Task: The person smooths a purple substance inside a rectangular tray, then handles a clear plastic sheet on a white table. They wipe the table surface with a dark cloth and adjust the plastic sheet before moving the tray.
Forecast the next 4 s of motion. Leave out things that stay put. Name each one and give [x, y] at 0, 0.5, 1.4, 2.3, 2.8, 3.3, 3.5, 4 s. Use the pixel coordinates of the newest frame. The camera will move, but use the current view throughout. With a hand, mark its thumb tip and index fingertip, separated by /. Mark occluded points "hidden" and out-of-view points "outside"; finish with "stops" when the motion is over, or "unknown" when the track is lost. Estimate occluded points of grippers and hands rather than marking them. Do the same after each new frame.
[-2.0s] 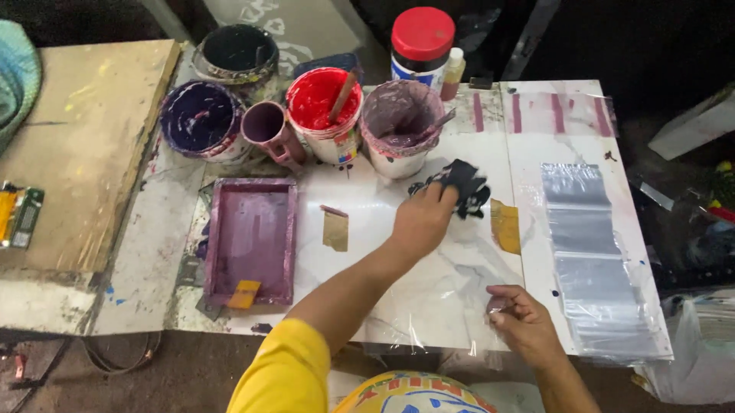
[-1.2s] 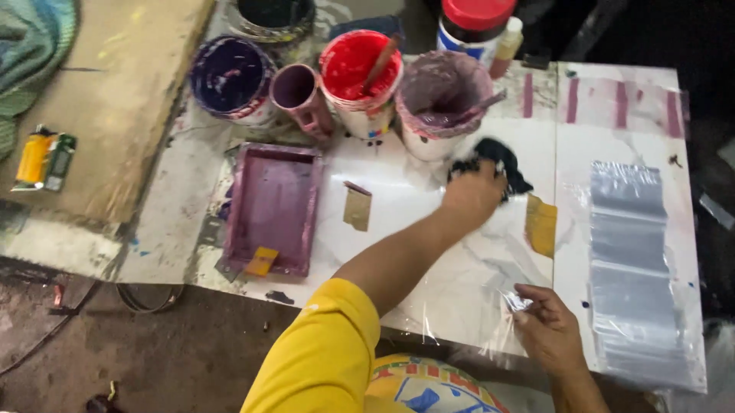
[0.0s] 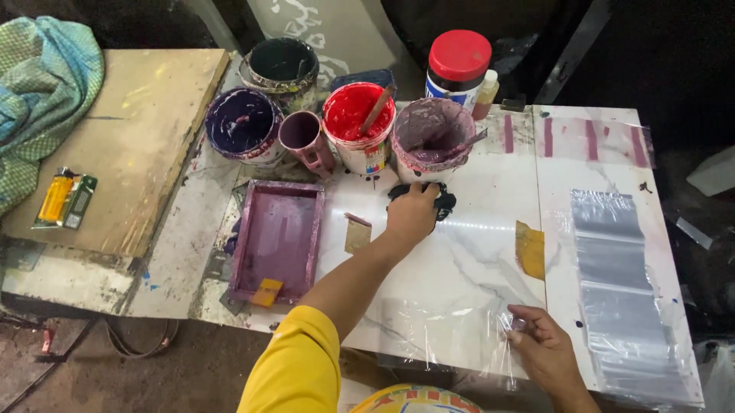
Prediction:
black patterned cloth: [427, 198] [396, 185] [392, 195] [371, 165] stops
clear plastic sheet: [448, 337] [449, 340] [448, 341] [447, 338] [445, 341] [450, 355] [447, 329] [435, 304]
red paint tub with stick: [361, 126] [361, 125] [351, 109] stops
left hand: [426, 207]/[434, 189] [386, 184]/[382, 170] [387, 211]/[392, 202] [377, 196]/[362, 170] [389, 354]/[375, 373] [396, 362]/[394, 366] [375, 354]/[372, 368] [363, 293]/[345, 282]
right hand: [509, 334]/[509, 310] [512, 334]/[512, 310] [512, 335]/[512, 309] [513, 332]/[514, 307] [514, 338]/[511, 309] [511, 351]/[499, 313] [530, 312]/[530, 280] [512, 303]/[517, 274]

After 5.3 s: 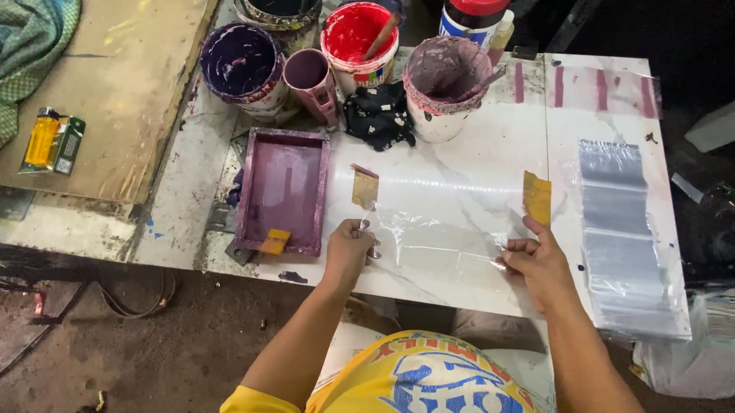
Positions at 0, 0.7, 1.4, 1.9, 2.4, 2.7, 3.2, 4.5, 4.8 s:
clear plastic sheet: [436, 243] [438, 248] [434, 244] [444, 243] [448, 243] [452, 251] [451, 247] [446, 244] [448, 238]
left hand: [370, 240]/[368, 230] [371, 240]/[370, 233] [374, 242]/[372, 235] [376, 245]/[370, 225] [380, 244]/[380, 221] [388, 238]/[391, 236] [385, 246]/[382, 224] [374, 248]/[370, 226] [372, 242]/[360, 231]
right hand: [506, 257]/[529, 222] [503, 266]/[525, 231] [510, 259]/[524, 228] [525, 250]/[541, 222] stops

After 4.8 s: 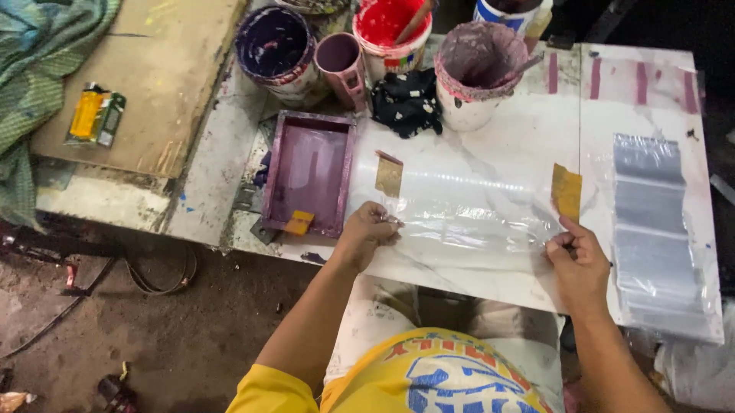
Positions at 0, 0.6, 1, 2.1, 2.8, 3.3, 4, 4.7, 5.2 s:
clear plastic sheet: [471, 227] [474, 223] [477, 216] [473, 213] [478, 218] [475, 220] [467, 226] [473, 220] [474, 231]
left hand: [394, 228]/[382, 216] [395, 224]/[383, 206] [397, 218]/[380, 212] [379, 199]/[383, 191] [403, 227]/[411, 226] [402, 231]/[406, 228] [378, 227]/[379, 213] [396, 231]/[401, 217] [415, 227]/[409, 194]
right hand: [552, 243]/[562, 219] [558, 242]/[571, 219] [565, 233]/[574, 211] [567, 224]/[592, 199] [423, 241]/[416, 215] [443, 252]/[443, 226] [536, 240]/[548, 221] [464, 255]/[470, 232] [426, 214]/[438, 219]

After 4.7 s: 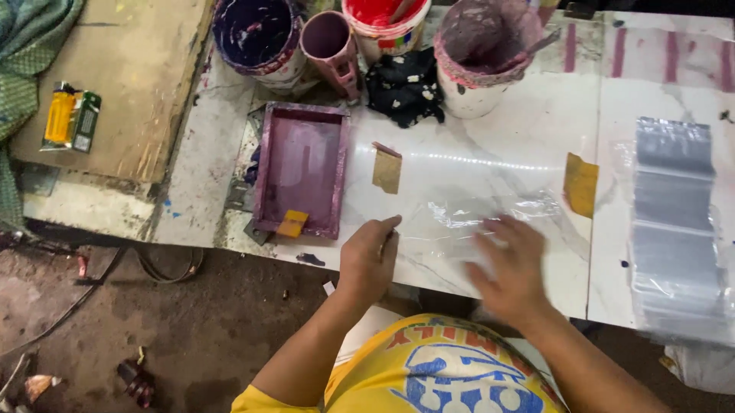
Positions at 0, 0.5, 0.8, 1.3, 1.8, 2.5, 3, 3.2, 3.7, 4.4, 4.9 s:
clear plastic sheet: [477, 224] [476, 242] [471, 227] [514, 213] [493, 207] [474, 199] [462, 207] stops
left hand: [393, 235]/[398, 220] [411, 236]/[403, 204] [416, 262]/[379, 179] [445, 269]/[485, 243] [430, 238]/[425, 231] [387, 195]/[376, 178] [379, 199]/[377, 183] [379, 191]/[377, 174] [377, 190]/[376, 182] [451, 234]/[434, 198] [442, 227]/[429, 193]
right hand: [466, 261]/[472, 238] [423, 221]/[437, 226] [442, 184]/[457, 196] [561, 117]/[551, 117] [590, 168]/[587, 169] [564, 218]/[573, 210] [548, 229]/[552, 225] [551, 221]/[554, 217] [549, 222]/[553, 218] stops

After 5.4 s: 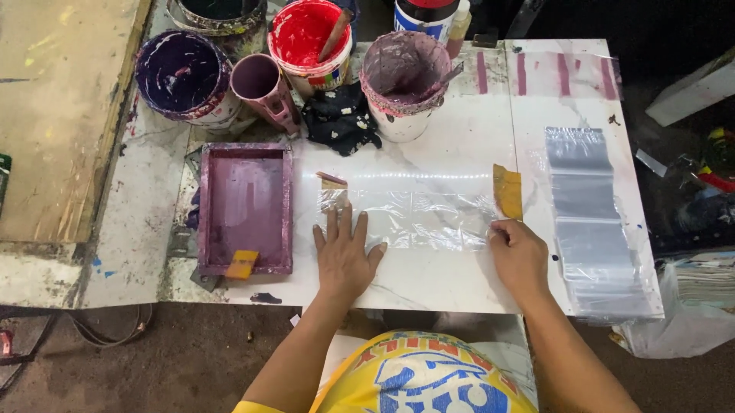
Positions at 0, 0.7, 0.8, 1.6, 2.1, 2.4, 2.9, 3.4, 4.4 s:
left hand: [381, 243]/[363, 215] [401, 246]/[383, 215] [398, 242]/[384, 214] [385, 243]/[370, 212] [418, 248]/[404, 216] [414, 246]/[399, 211] [404, 248]/[379, 212] [384, 257]/[343, 225] [392, 263]/[368, 231]
right hand: [494, 232]/[494, 228] [464, 231]/[472, 211] [447, 236]/[457, 211] [456, 246]/[481, 214] [438, 256]/[455, 221] [440, 254]/[457, 220] [460, 249]/[480, 218] [466, 248]/[483, 219] [467, 247]/[483, 221]

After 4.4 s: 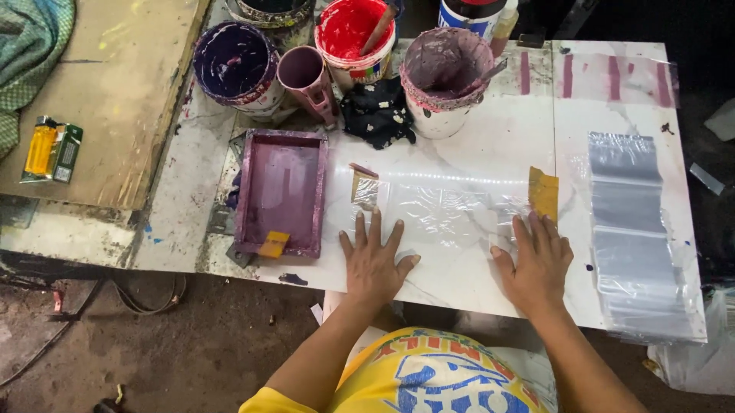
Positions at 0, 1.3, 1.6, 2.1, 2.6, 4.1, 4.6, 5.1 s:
left hand: [418, 256]/[396, 223] [443, 271]/[438, 235] [458, 267]/[452, 230] [373, 211]/[357, 211] [369, 207]/[363, 211] [437, 238]/[434, 211] [480, 270]/[476, 234] [481, 268]/[479, 234]
right hand: [496, 247]/[515, 222] [477, 269]/[476, 245] [490, 254]/[499, 235] [490, 253]/[498, 233] [485, 255]/[491, 235] [491, 245]/[503, 231] [491, 246]/[502, 232] [498, 245]/[506, 244]

